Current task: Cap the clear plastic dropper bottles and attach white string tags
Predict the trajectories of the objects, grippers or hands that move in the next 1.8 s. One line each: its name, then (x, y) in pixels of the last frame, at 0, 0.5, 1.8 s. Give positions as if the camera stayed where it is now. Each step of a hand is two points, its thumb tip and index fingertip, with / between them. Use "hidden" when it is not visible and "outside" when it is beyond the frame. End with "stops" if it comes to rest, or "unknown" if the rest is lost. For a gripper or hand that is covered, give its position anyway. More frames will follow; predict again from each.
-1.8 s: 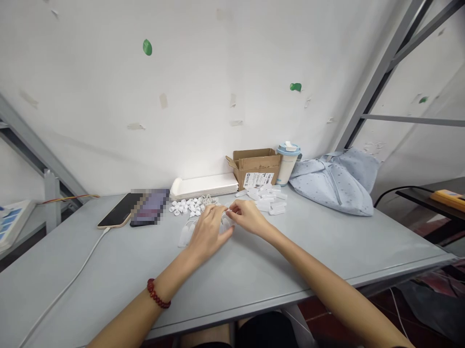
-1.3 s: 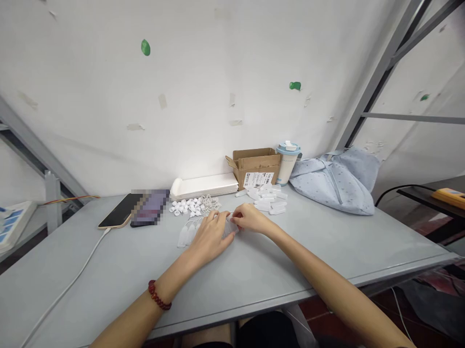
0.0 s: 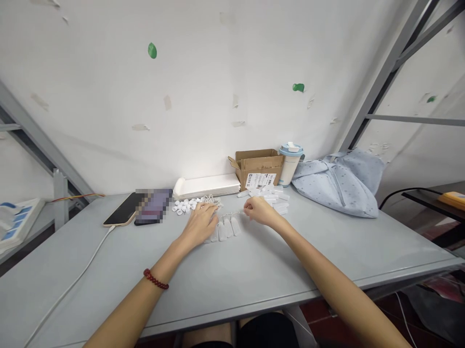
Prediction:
left hand: (215, 215)/(220, 209) (222, 215)/(222, 211) (209, 200)/(210, 195)
right hand: (249, 211)/(245, 215) (260, 210)/(252, 209) (253, 206)/(248, 202)

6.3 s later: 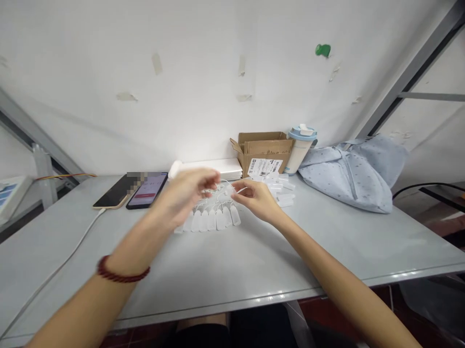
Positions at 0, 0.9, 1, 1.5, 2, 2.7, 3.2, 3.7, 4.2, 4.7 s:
clear plastic dropper bottle: (228, 190) (222, 195) (222, 195) (230, 199) (234, 206) (237, 216) stops
left hand: (217, 174)/(221, 178) (219, 190)/(224, 189) (223, 196)/(225, 186) (235, 207)/(236, 189) (236, 210)/(239, 191) (242, 217)/(245, 202) (244, 220)/(244, 206) (243, 221)/(243, 210) (234, 206)/(234, 199) (217, 199)/(224, 197)
right hand: (234, 196)/(230, 189) (230, 196)/(226, 191) (230, 196)/(226, 191) (233, 194)/(233, 192) (234, 198)/(233, 197) (238, 206)/(238, 211) (238, 208)/(238, 212) (240, 211)/(238, 212) (241, 209)/(240, 211) (259, 188)/(252, 184)

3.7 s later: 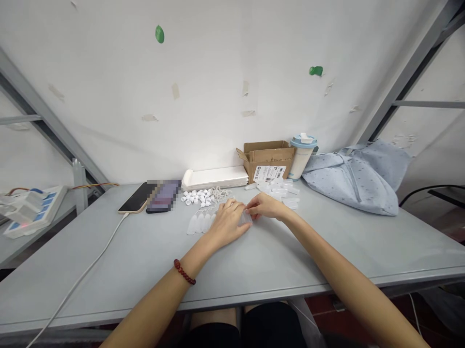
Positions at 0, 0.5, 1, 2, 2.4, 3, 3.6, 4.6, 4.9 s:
clear plastic dropper bottle: hidden hidden hidden hidden hidden hidden (285, 207) (236, 205) (238, 204)
left hand: (250, 223)/(251, 213) (242, 209)/(242, 203) (226, 203)/(232, 202) (234, 206)/(240, 201) (233, 201)/(238, 200) stops
right hand: (247, 214)/(246, 215) (249, 212)/(247, 213) (265, 192)/(258, 189) (246, 200)/(232, 197) (245, 198)/(233, 198) (264, 192)/(257, 195) (284, 207)/(286, 204) (238, 209)/(236, 206) (240, 208)/(238, 205)

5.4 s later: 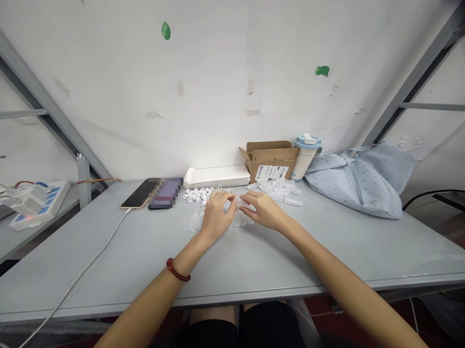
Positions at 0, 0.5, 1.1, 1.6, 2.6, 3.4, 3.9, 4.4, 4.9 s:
clear plastic dropper bottle: (240, 203) (241, 202) (242, 199) (246, 204) (252, 215) stops
left hand: (234, 200)/(238, 200) (237, 202)/(245, 197) (234, 203)/(242, 198) (247, 211)/(247, 193) (256, 222)/(256, 211) (229, 199)/(226, 191) (215, 199)/(222, 197) (216, 200)/(224, 196) (217, 202)/(227, 196)
right hand: (241, 208)/(240, 205) (242, 206)/(243, 204) (243, 200)/(240, 193) (246, 199)/(242, 199) (255, 212)/(258, 217) (258, 212)/(254, 214) (259, 211)/(254, 214) (262, 197)/(258, 199) (264, 193)/(258, 189)

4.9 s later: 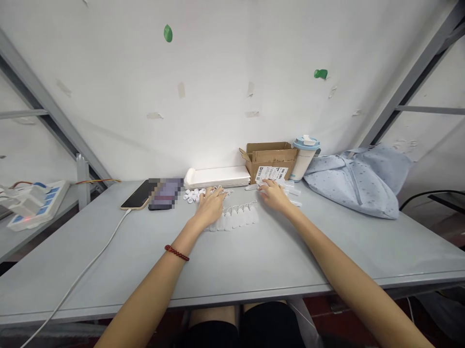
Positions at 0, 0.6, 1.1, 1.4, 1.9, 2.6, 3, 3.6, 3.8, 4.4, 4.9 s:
clear plastic dropper bottle: hidden hidden (263, 191) (264, 190) (250, 190) (247, 188) (243, 191) (237, 199) stops
small dropper tip: hidden hidden hidden (218, 191) (226, 195) (229, 197) (233, 197) (233, 196) (234, 196) stops
left hand: (218, 203)/(228, 197) (216, 198)/(224, 193) (214, 191)/(221, 181) (219, 193)/(223, 182) (226, 197)/(231, 185) (230, 198)/(236, 189) (232, 199)/(237, 197) (233, 195)/(237, 199) (234, 196)/(236, 199) (234, 196)/(237, 199) (232, 196)/(235, 194)
right hand: (264, 193)/(259, 190) (264, 194)/(259, 187) (264, 195)/(264, 192) (265, 191)/(264, 188) (251, 193)/(249, 190) (249, 191)/(247, 189) (249, 191)/(242, 185) (242, 198)/(234, 194) (241, 199)/(234, 194) (239, 204)/(233, 195) (241, 195)/(238, 195)

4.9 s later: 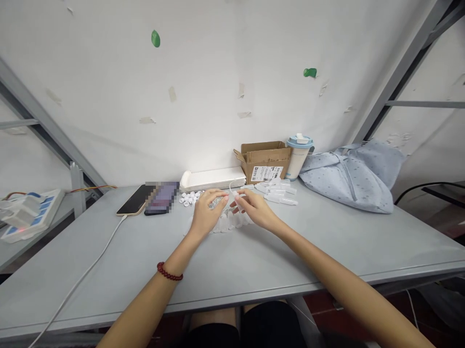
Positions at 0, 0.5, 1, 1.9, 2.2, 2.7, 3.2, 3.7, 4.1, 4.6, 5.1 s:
clear plastic dropper bottle: (232, 200) (237, 204) (237, 206) (231, 220) (202, 253) (185, 259) (183, 255) stops
small dropper tip: (230, 194) (235, 194) (235, 196) (212, 226) (203, 237) (188, 245) stops
left hand: (227, 197)/(229, 196) (241, 212)/(237, 196) (241, 213)/(237, 199) (235, 225)/(236, 207) (205, 263)/(208, 236) (184, 269)/(191, 245) (184, 255)/(189, 235) (214, 196)/(222, 197) (214, 200)/(225, 197) (205, 193)/(216, 186) (209, 194)/(218, 186)
right hand: (236, 197)/(233, 197) (236, 195)/(230, 198) (234, 199)/(230, 204) (228, 211)/(228, 219) (227, 213)/(222, 218) (231, 207)/(229, 213) (235, 202)/(232, 207) (257, 190)/(253, 191) (258, 194)/(246, 187) (255, 194)/(249, 189) (252, 194)/(245, 189)

